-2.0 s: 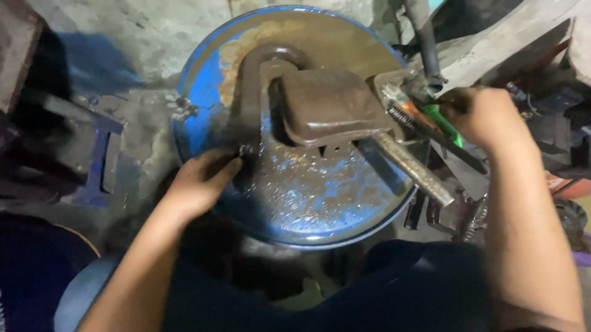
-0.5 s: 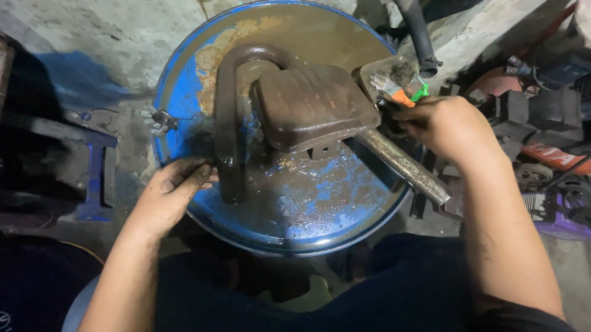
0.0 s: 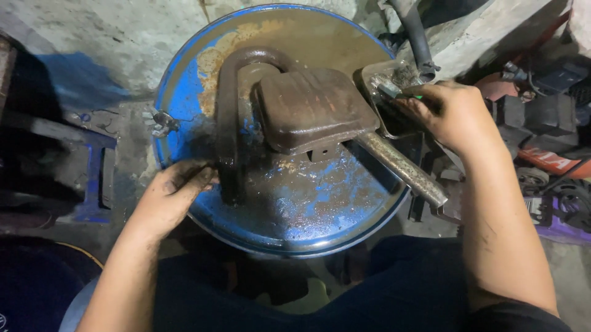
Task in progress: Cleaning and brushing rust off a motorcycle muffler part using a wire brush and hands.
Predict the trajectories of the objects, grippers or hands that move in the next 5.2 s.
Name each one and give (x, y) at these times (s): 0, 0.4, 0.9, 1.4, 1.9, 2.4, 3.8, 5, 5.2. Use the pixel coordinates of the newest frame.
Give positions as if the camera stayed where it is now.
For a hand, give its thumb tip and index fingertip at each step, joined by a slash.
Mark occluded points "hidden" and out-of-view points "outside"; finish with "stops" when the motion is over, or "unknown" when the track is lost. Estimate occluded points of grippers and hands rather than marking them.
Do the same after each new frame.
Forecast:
dark sandpaper strip: (395, 93) (346, 134) (326, 135) (323, 138) (255, 177) (249, 173) (250, 162) (219, 168) (220, 159)
left hand: (207, 172)/(216, 166) (211, 166)/(218, 183) (219, 167)/(218, 165) (221, 168)/(217, 164) (226, 176)/(219, 162) (232, 174)/(224, 161) (223, 158)/(222, 154) (223, 176)/(217, 169) (225, 161)/(221, 154)
right hand: (416, 106)/(409, 91) (373, 151)/(370, 138) (352, 152)/(342, 143) (352, 152)/(344, 144) (282, 189)/(264, 177) (259, 175)/(246, 168) (255, 169)/(247, 157) (261, 175)/(248, 170) (256, 168)/(246, 167)

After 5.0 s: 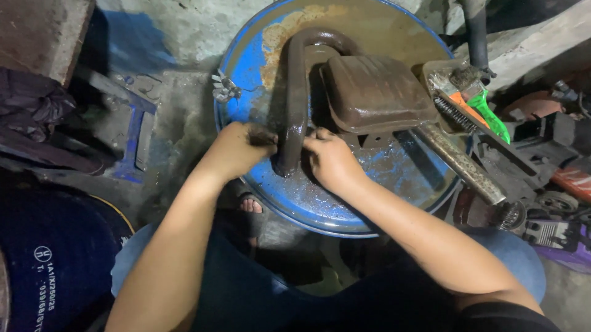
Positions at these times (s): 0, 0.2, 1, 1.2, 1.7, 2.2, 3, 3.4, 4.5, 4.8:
left hand: (283, 148)/(274, 141) (290, 132)/(282, 126) (288, 135)/(279, 130) (285, 147)/(276, 140) (282, 152)/(275, 143) (280, 137)/(280, 128) (268, 149)/(274, 143) (266, 153)/(272, 148) (271, 150)/(272, 142) (264, 148)/(277, 141)

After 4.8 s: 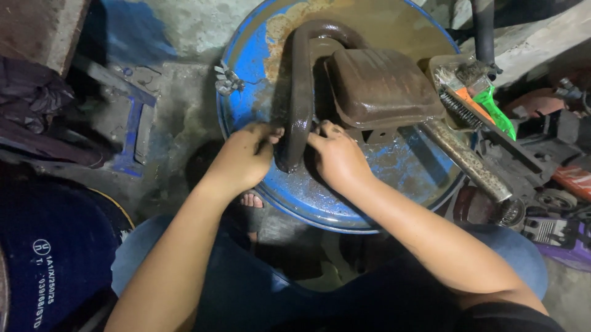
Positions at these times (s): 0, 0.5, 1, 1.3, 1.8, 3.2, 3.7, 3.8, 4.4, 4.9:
dark sandpaper strip: (276, 136) (277, 131) (328, 156) (480, 112) (462, 123) (352, 157) (264, 104) (259, 113) (272, 128) (273, 124)
left hand: (268, 142)/(281, 135) (264, 140)/(280, 128) (277, 144)/(286, 134) (270, 144)/(280, 132) (264, 140)/(280, 129) (327, 124)/(329, 113) (277, 100)/(273, 99) (280, 112)/(268, 114) (285, 120)/(282, 115) (285, 116)/(282, 112)
right hand: (319, 152)/(306, 144) (319, 149)/(306, 142) (370, 177)/(350, 166) (497, 116)/(494, 103) (468, 132)/(467, 121) (356, 159)/(346, 150) (388, 167)/(377, 160) (382, 170)/(372, 163) (370, 179)/(369, 173) (377, 182)/(370, 175)

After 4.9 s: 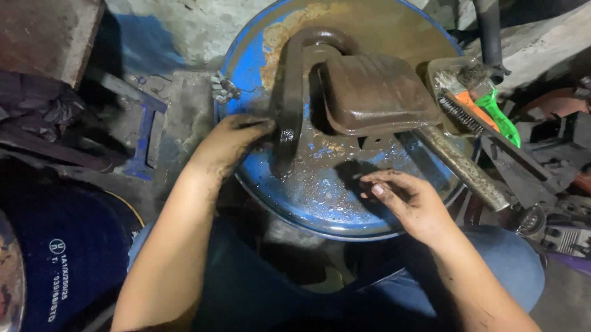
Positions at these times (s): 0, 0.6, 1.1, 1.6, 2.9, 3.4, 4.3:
dark sandpaper strip: (268, 132) (268, 130) (268, 141) (270, 139) (271, 136) (268, 137) (267, 144)
left hand: (278, 124)/(277, 119) (277, 125)/(277, 120) (275, 146)/(276, 138) (276, 141)/(276, 133) (278, 136)/(276, 128) (272, 138)/(276, 134) (272, 147)/(277, 152)
right hand: (371, 189)/(364, 181) (371, 193)/(366, 180) (371, 193)/(368, 180) (367, 193)/(366, 180) (377, 189)/(379, 172) (457, 167)/(476, 145) (454, 177)/(468, 143)

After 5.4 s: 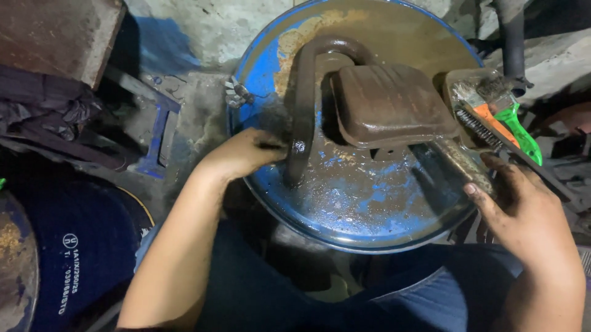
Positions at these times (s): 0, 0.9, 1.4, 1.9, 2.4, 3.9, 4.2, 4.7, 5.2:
dark sandpaper strip: (281, 148) (277, 151) (282, 130) (278, 131) (283, 128) (279, 133) (278, 145) stops
left hand: (285, 154)/(292, 152) (282, 154)/(286, 150) (283, 113)/(289, 108) (288, 119)/(289, 118) (292, 108)/(297, 103) (287, 126)/(290, 125) (283, 136)/(285, 137) (278, 146)/(284, 141) (281, 146)/(286, 143)
right hand: (471, 191)/(487, 160) (466, 195)/(485, 160) (465, 196)/(484, 160) (462, 198)/(482, 162) (456, 203)/(479, 173) (452, 206)/(476, 169) (455, 204)/(482, 169) (465, 202)/(491, 194) (463, 200)/(492, 195)

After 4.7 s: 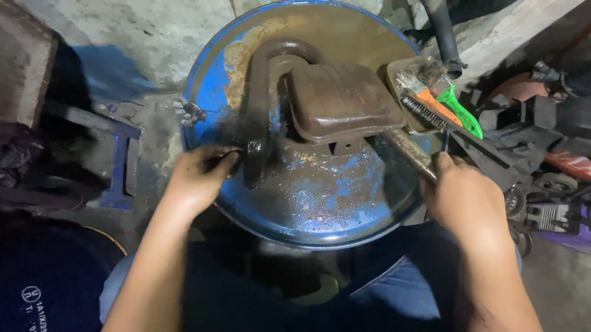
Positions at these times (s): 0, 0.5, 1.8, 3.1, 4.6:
dark sandpaper strip: (233, 157) (235, 160) (235, 155) (223, 150) (231, 152)
long-handled wire brush: (452, 126) (452, 126) (452, 126) (466, 125) (422, 138)
left hand: (234, 157)/(240, 151) (236, 157)/(242, 152) (235, 155)/(240, 149) (231, 149)/(234, 139) (244, 153)/(246, 144)
right hand: (421, 181)/(443, 170) (419, 180)/(444, 171) (411, 172)/(435, 163) (488, 157)/(508, 141) (440, 144)/(459, 130)

